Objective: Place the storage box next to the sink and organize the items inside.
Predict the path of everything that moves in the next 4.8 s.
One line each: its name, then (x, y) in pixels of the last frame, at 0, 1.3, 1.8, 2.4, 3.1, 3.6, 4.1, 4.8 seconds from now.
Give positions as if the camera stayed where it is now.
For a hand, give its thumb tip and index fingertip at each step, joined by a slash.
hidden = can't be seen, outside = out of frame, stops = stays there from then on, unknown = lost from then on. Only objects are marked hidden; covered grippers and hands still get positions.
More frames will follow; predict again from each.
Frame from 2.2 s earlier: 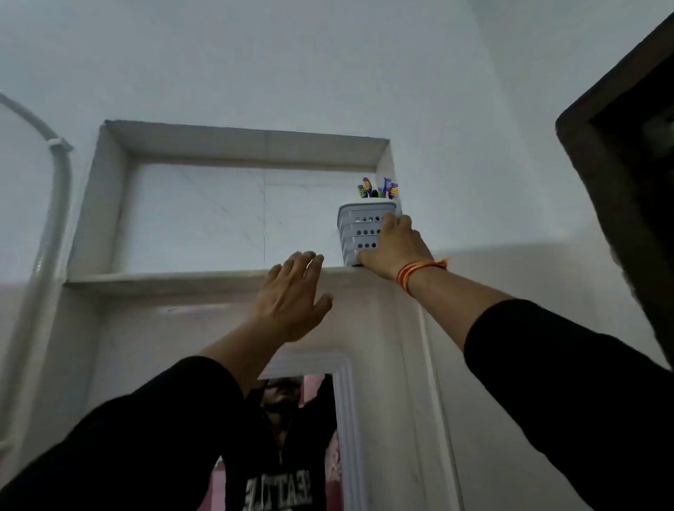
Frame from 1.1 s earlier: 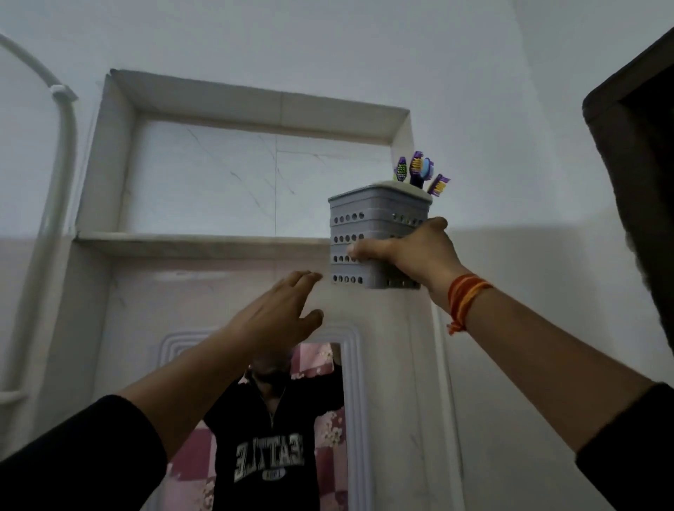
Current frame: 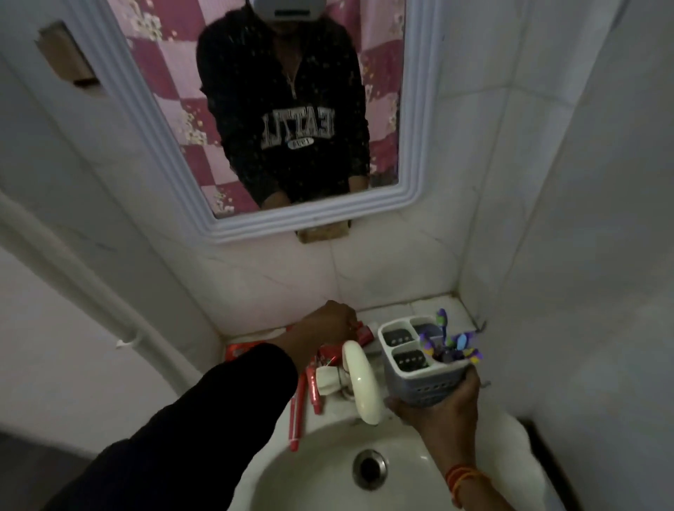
gray perforated toothbrush holder: (424, 360) (412, 368) (416, 368) (414, 369) (414, 366) (414, 368) (418, 375) (415, 367)
red toothpaste tube: (360, 335) (422, 342) stops
red toothpaste tube: (329, 353) (329, 353) (360, 325) (422, 335) (413, 335) stops
red toothpaste tube: hidden (333, 320) hidden hidden (325, 330) (395, 312) (403, 383) (395, 381)
left hand: (353, 340)/(348, 336) (383, 305)/(383, 306) (365, 324)/(358, 322) (415, 325)/(417, 320) (330, 326)/(333, 321) (393, 323)/(401, 297) (412, 378)/(408, 367) (319, 353)/(315, 337)
right hand: (383, 410)/(448, 356) (405, 422)/(427, 367) (401, 419)/(421, 380) (407, 420)/(424, 372) (401, 416)/(422, 376) (407, 417)/(424, 377) (401, 409)/(417, 396) (401, 419)/(423, 381)

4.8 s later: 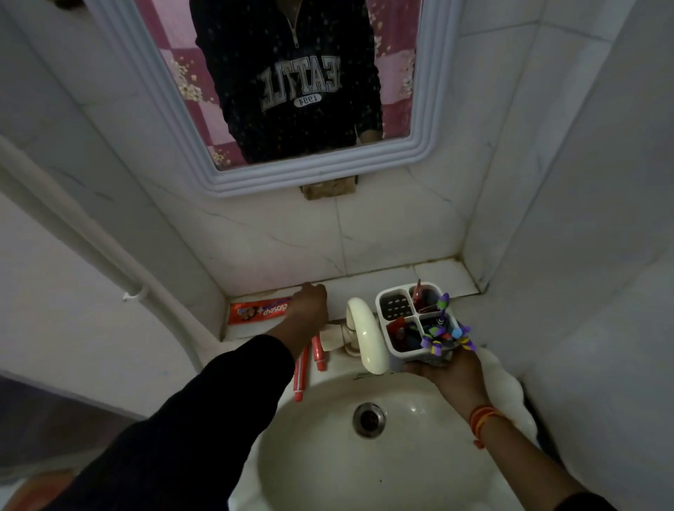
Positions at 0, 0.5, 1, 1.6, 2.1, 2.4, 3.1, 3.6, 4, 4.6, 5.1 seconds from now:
red toothpaste tube: (317, 346) (363, 255) (414, 295) (414, 308) (415, 325) (407, 333) stops
red toothpaste tube: (301, 371) (301, 371) (301, 371) (301, 371) (301, 371) (301, 371) (302, 365) (329, 258) (393, 307) stops
red Closeup toothpaste tube: (261, 310) (261, 310) (261, 310) (261, 310) (261, 310) (261, 310) (261, 310) (261, 310) (261, 310) (263, 307) (346, 271)
left hand: (323, 312)/(318, 297) (366, 234)/(368, 227) (417, 268)/(423, 262) (417, 304)/(426, 294) (412, 307)/(419, 298) (412, 323)/(422, 317) (307, 360)/(297, 346) (339, 257)/(328, 251) (402, 298)/(398, 295) (281, 314)/(283, 302) (356, 279)/(366, 249)
right hand: (402, 372)/(424, 339) (409, 374)/(424, 337) (409, 372)/(419, 353) (400, 370)/(424, 335) (405, 374)/(428, 331) (406, 375)/(426, 333) (409, 374)/(426, 335) (406, 371)/(425, 337) (406, 377)/(426, 333) (408, 375)/(425, 346) (411, 380)/(425, 349)

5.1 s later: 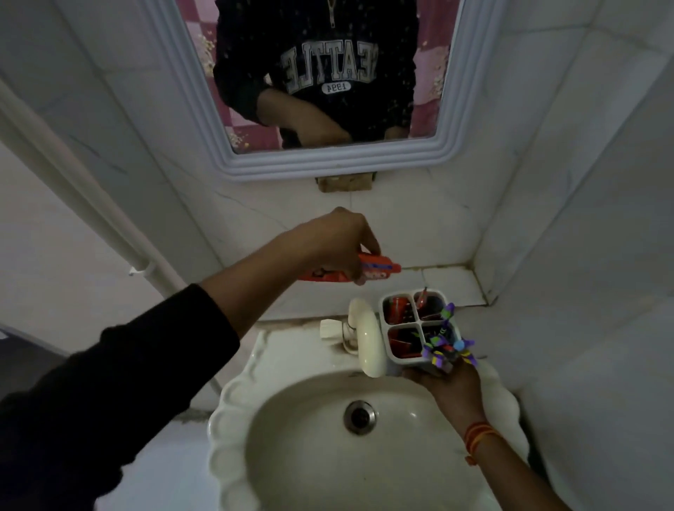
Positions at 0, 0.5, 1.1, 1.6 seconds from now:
gray perforated toothbrush holder: (419, 330) (417, 332) (413, 330) (457, 268)
red Closeup toothpaste tube: (353, 270) (404, 298) (399, 305) (399, 305)
left hand: (363, 279)/(376, 248) (423, 280)/(410, 271) (421, 260)/(391, 282) (430, 211)/(427, 241)
right hand: (406, 385)/(424, 355) (406, 380)/(428, 340) (412, 376)/(425, 350) (450, 305)/(466, 286)

